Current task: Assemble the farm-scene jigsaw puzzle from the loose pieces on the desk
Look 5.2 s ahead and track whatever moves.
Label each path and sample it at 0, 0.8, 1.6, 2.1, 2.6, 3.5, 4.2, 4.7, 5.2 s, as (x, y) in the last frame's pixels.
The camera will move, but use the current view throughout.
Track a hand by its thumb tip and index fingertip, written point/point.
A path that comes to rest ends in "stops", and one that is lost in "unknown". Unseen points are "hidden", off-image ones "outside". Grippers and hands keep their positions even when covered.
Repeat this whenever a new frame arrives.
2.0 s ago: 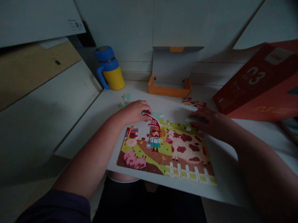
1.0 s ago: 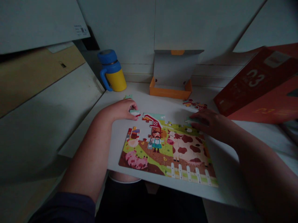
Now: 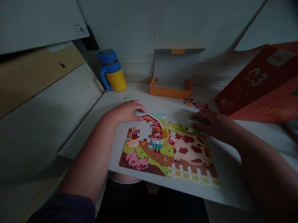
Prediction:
mint cloud puzzle piece: hidden (124, 106) (144, 102) (169, 117) (172, 115) (168, 115) stops
mint sky puzzle piece: (129, 98) (129, 98) (129, 98) (129, 98) (129, 98) (129, 98) (130, 98) (129, 100) (168, 112)
left hand: (143, 120)/(145, 114) (126, 109)/(124, 105) (142, 103)/(137, 100) (165, 121)/(168, 118) (163, 119)/(166, 116) (158, 118)/(161, 118) (131, 102)/(132, 97) (129, 104)/(127, 97) (162, 114)/(159, 111)
right hand: (193, 123)/(191, 118) (193, 122)/(191, 118) (193, 123)/(190, 118) (181, 125)/(178, 112) (179, 121)/(171, 115) (172, 120)/(168, 117) (172, 125)/(167, 120) (189, 112)/(187, 113) (182, 119)/(180, 111)

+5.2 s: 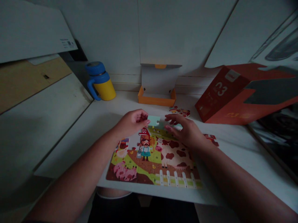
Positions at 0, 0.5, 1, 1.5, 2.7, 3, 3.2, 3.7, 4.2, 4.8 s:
mint sky puzzle piece: (154, 121) (168, 124) (168, 125) (167, 125) (166, 127) stops
red and orange barn puzzle piece: (175, 110) (175, 110) (175, 110) (175, 110) (173, 117) (174, 116) (175, 116) (174, 118) (172, 118) (142, 133)
left hand: (149, 122)/(147, 120) (148, 124)/(149, 124) (146, 126)/(147, 128) (147, 127)/(147, 128) (146, 126)/(146, 128) (146, 126)/(146, 128) (146, 126)/(146, 127) (145, 124)/(146, 126) (141, 117)/(143, 118) (142, 133)/(142, 129)
right hand: (167, 126)/(165, 118) (171, 124)/(169, 121) (172, 126)/(168, 122) (171, 126)/(169, 121) (175, 119)/(175, 118) (175, 119)/(176, 119) (176, 119)/(177, 119) (176, 121)/(180, 114) (174, 119)/(174, 117) (163, 134)/(161, 131)

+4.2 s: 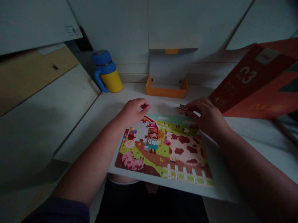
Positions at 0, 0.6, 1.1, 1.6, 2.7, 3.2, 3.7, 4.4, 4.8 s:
red and orange barn puzzle piece: (183, 110) (150, 124) (141, 125) (143, 123) stops
red and white barn puzzle piece: (197, 104) (197, 104) (197, 104) (197, 104) (198, 108) (200, 114) (165, 122) (130, 122) (132, 123)
left hand: (149, 108)/(150, 109) (150, 125)/(149, 121) (142, 122)/(141, 120) (143, 124)/(140, 121) (139, 114)/(136, 113) (146, 112)/(145, 113) (165, 123)/(164, 122) (133, 122)/(134, 120) (135, 124)/(135, 121)
right hand: (185, 111)/(185, 109) (173, 126)/(171, 123) (173, 127)/(170, 124) (173, 128)/(170, 126) (197, 110)/(195, 105) (200, 111)/(199, 112) (169, 126)/(173, 127) (172, 128)/(173, 130) (172, 129)/(173, 132)

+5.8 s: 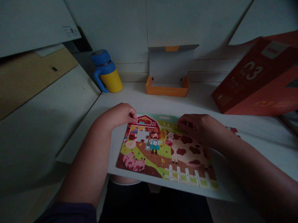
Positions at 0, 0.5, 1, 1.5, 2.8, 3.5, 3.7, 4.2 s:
red and blue barn door puzzle piece: (234, 131) (234, 131) (234, 131) hidden (183, 125) (164, 127) (164, 128) (162, 129)
partly assembled farm jigsaw puzzle: (164, 149) (164, 149) (164, 146) (165, 139) stops
left hand: (134, 121)/(136, 122) (134, 121)/(135, 122) (135, 121)/(135, 121) (138, 117)/(137, 117) (161, 127)/(160, 122) (162, 133)/(159, 127) (167, 139)/(162, 135) (158, 134)/(161, 128)
right hand: (180, 125)/(179, 127) (171, 149)/(170, 145) (170, 184)/(154, 166) (198, 127)/(208, 124) (185, 126)/(189, 122) (167, 132)/(168, 133) (168, 130)/(167, 131) (170, 129)/(167, 123)

